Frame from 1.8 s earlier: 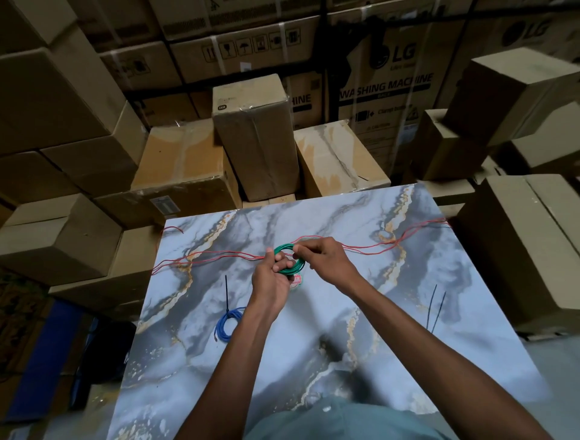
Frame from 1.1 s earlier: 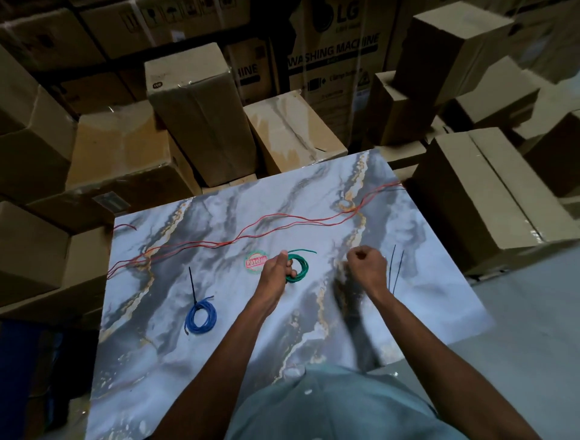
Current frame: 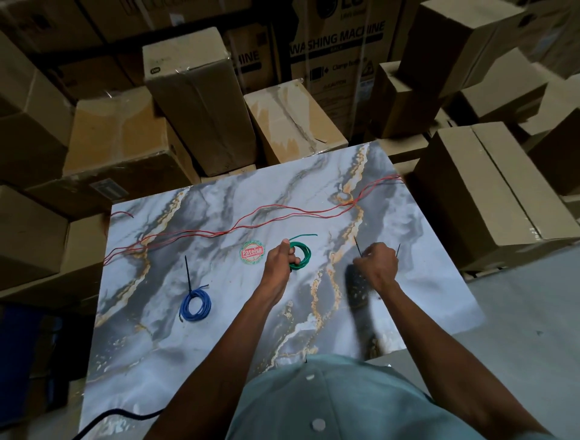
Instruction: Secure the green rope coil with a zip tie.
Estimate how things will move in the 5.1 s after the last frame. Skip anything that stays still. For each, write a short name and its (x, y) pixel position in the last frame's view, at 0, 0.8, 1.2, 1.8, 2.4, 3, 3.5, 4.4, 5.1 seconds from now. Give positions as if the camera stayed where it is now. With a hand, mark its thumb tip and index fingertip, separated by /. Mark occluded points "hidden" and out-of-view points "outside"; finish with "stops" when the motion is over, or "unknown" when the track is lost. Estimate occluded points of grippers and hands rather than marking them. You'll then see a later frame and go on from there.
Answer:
green rope coil: (298, 255) (263, 242) (256, 235) (256, 234) (253, 232) (247, 230) (252, 232) (259, 238) (271, 239)
black zip tie: (362, 257) (293, 218) (294, 216) (285, 216) (284, 220) (278, 227) (266, 234) (253, 242) (270, 230)
left hand: (283, 241)/(295, 254) (244, 238)/(258, 242) (236, 232)/(250, 237) (236, 227)/(251, 235) (234, 227)/(249, 234) (227, 225)/(242, 231) (234, 223)/(250, 236) (247, 233)/(259, 236) (258, 230)/(270, 229)
right hand: (358, 262)/(364, 262) (293, 222)/(296, 215) (290, 222)/(294, 216) (286, 220)/(289, 216) (282, 225)/(281, 216) (280, 232)/(282, 225) (268, 238)/(273, 229) (267, 245)/(261, 227) (281, 202)/(275, 194)

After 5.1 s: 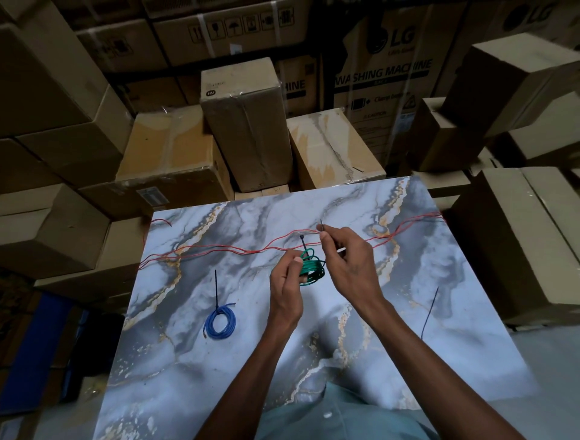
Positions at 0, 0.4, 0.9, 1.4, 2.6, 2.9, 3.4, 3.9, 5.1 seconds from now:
green rope coil: (311, 269) (309, 274) (309, 274) (308, 274) (311, 278) (312, 279) (308, 283) (305, 283) (300, 279)
black zip tie: (317, 263) (317, 264) (321, 267) (324, 267) (329, 272) (330, 272) (327, 275) (322, 279) (324, 281)
left hand: (299, 259)/(310, 258) (298, 262)/(309, 265) (298, 263)/(312, 263) (298, 263)/(311, 263) (300, 268)/(313, 272) (302, 269)/(315, 272) (306, 263)/(314, 269) (304, 262)/(310, 267) (309, 266)/(315, 258)
right hand: (326, 233)/(319, 224) (320, 244)/(316, 242) (321, 241)/(314, 235) (322, 240)/(315, 237) (324, 250)/(317, 249) (323, 244)/(318, 244) (316, 255)/(313, 251) (321, 255)/(316, 252) (324, 257)/(320, 251)

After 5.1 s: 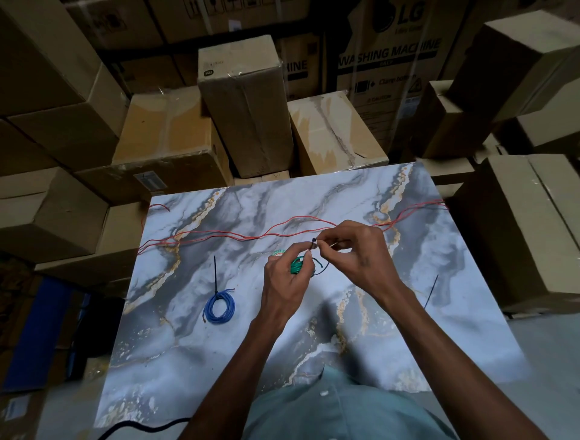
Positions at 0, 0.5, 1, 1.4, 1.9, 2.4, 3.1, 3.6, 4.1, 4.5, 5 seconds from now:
green rope coil: (299, 265) (296, 264) (296, 263) (293, 263) (290, 264) (297, 272) (291, 273) (288, 266) (294, 263) (299, 273) (296, 277)
black zip tie: (324, 268) (318, 268) (323, 269) (318, 268) (312, 264) (307, 253) (304, 247) (290, 222) (319, 218) (317, 228) (322, 238)
left hand: (308, 252)/(314, 245) (303, 253)/(310, 247) (305, 251)/(311, 251) (301, 250)/(307, 250) (301, 252)/(306, 251) (301, 255)/(309, 258) (283, 256)/(285, 265) (275, 251)/(278, 258) (278, 254)/(292, 259) (287, 260)/(289, 267) (286, 256)/(289, 274)
right hand: (324, 244)/(319, 238) (317, 246)/(312, 244) (323, 246)/(317, 241) (315, 247)/(317, 235) (312, 243)/(310, 240) (308, 239)/(307, 246) (313, 225)/(317, 238) (296, 229)/(298, 222) (297, 241)/(301, 255) (304, 249)/(303, 253) (304, 260)/(302, 252)

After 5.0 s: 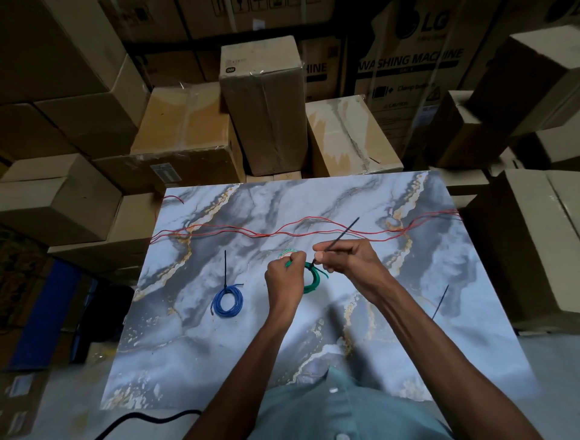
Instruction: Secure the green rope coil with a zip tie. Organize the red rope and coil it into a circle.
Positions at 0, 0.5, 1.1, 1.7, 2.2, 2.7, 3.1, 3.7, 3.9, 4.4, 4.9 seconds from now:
green rope coil: (307, 277) (312, 275) (307, 295) (268, 287) (276, 285) (264, 293) (268, 292) (260, 293) stops
black zip tie: (336, 239) (337, 230) (327, 243) (262, 254) (262, 259) (263, 260) (261, 258) (262, 263) stops
red rope: (306, 225) (306, 225) (306, 225) (306, 225) (306, 225) (306, 225) (306, 225) (306, 225) (308, 227) (311, 215) (293, 178)
left hand: (300, 255)/(301, 273) (316, 252)/(319, 260) (318, 279)/(316, 282) (264, 273)/(264, 275) (252, 299)/(247, 287) (266, 309)/(262, 297) (270, 286)/(273, 282) (298, 257)/(299, 262) (302, 252)/(306, 252) (307, 222)/(300, 197) (289, 175)/(287, 186)
right hand: (318, 260)/(316, 252) (325, 248)/(324, 245) (318, 262)/(318, 256) (265, 264)/(272, 272) (276, 286)/(280, 277) (264, 289)/(275, 291) (285, 268)/(293, 285) (326, 237)/(330, 233) (336, 232)/(341, 224) (318, 218)/(313, 216) (299, 173)/(302, 177)

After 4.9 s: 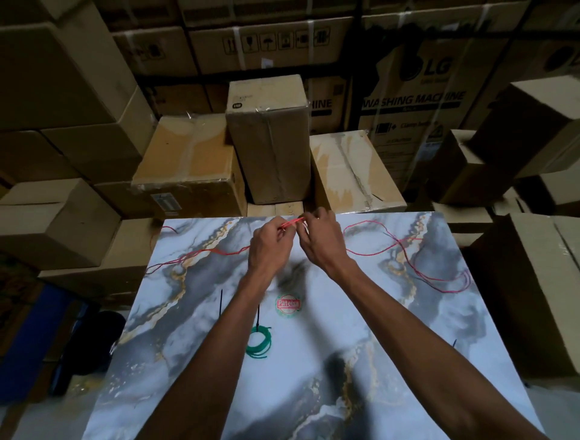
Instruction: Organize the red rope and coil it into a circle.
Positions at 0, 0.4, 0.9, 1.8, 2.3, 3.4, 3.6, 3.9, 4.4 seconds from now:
red rope: (295, 221) (318, 197) (315, 261) (317, 197) (320, 221) (335, 274) (307, 264) (301, 264) (343, 275)
left hand: (290, 223)/(288, 234) (249, 241)/(247, 247) (260, 240)/(261, 241) (270, 241)/(272, 246) (289, 248)/(296, 259) (295, 274)/(294, 274) (292, 275)/(292, 280) (270, 271)/(284, 287) (293, 256)/(301, 288)
right hand: (301, 219)/(304, 221) (384, 174)/(366, 183) (356, 247)/(354, 210) (338, 197)/(329, 201) (336, 257)/(346, 205) (342, 241)/(368, 182) (311, 249)/(311, 234) (299, 263)/(306, 283) (339, 191)/(335, 203)

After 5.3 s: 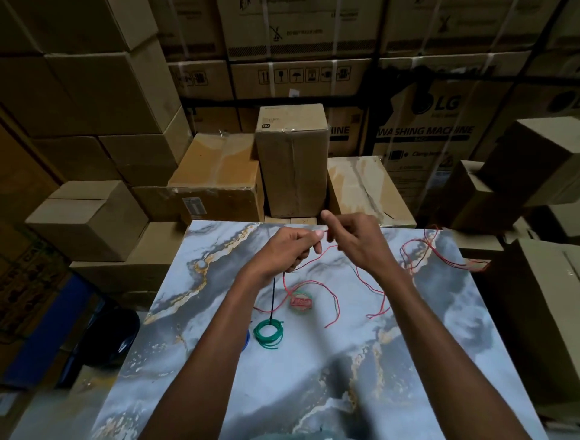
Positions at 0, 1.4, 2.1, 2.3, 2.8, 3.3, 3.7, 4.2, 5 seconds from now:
red rope: (358, 270) (363, 311) (360, 277) (355, 275) (373, 275) (376, 286) (352, 266) (360, 297) (352, 271)
left hand: (322, 229)/(320, 253) (280, 255)/(290, 252) (277, 249)/(275, 243) (233, 238)/(233, 236) (293, 249)/(298, 255) (275, 237)/(279, 235) (237, 229)/(248, 220) (290, 243)/(305, 247) (266, 225)/(277, 223)
right hand: (322, 214)/(329, 243) (313, 259)/(309, 262) (349, 249)/(362, 274) (373, 270)/(379, 297) (325, 246)/(310, 213) (328, 265)/(323, 275) (321, 280)/(314, 276) (315, 233)/(311, 231) (323, 278)/(320, 294)

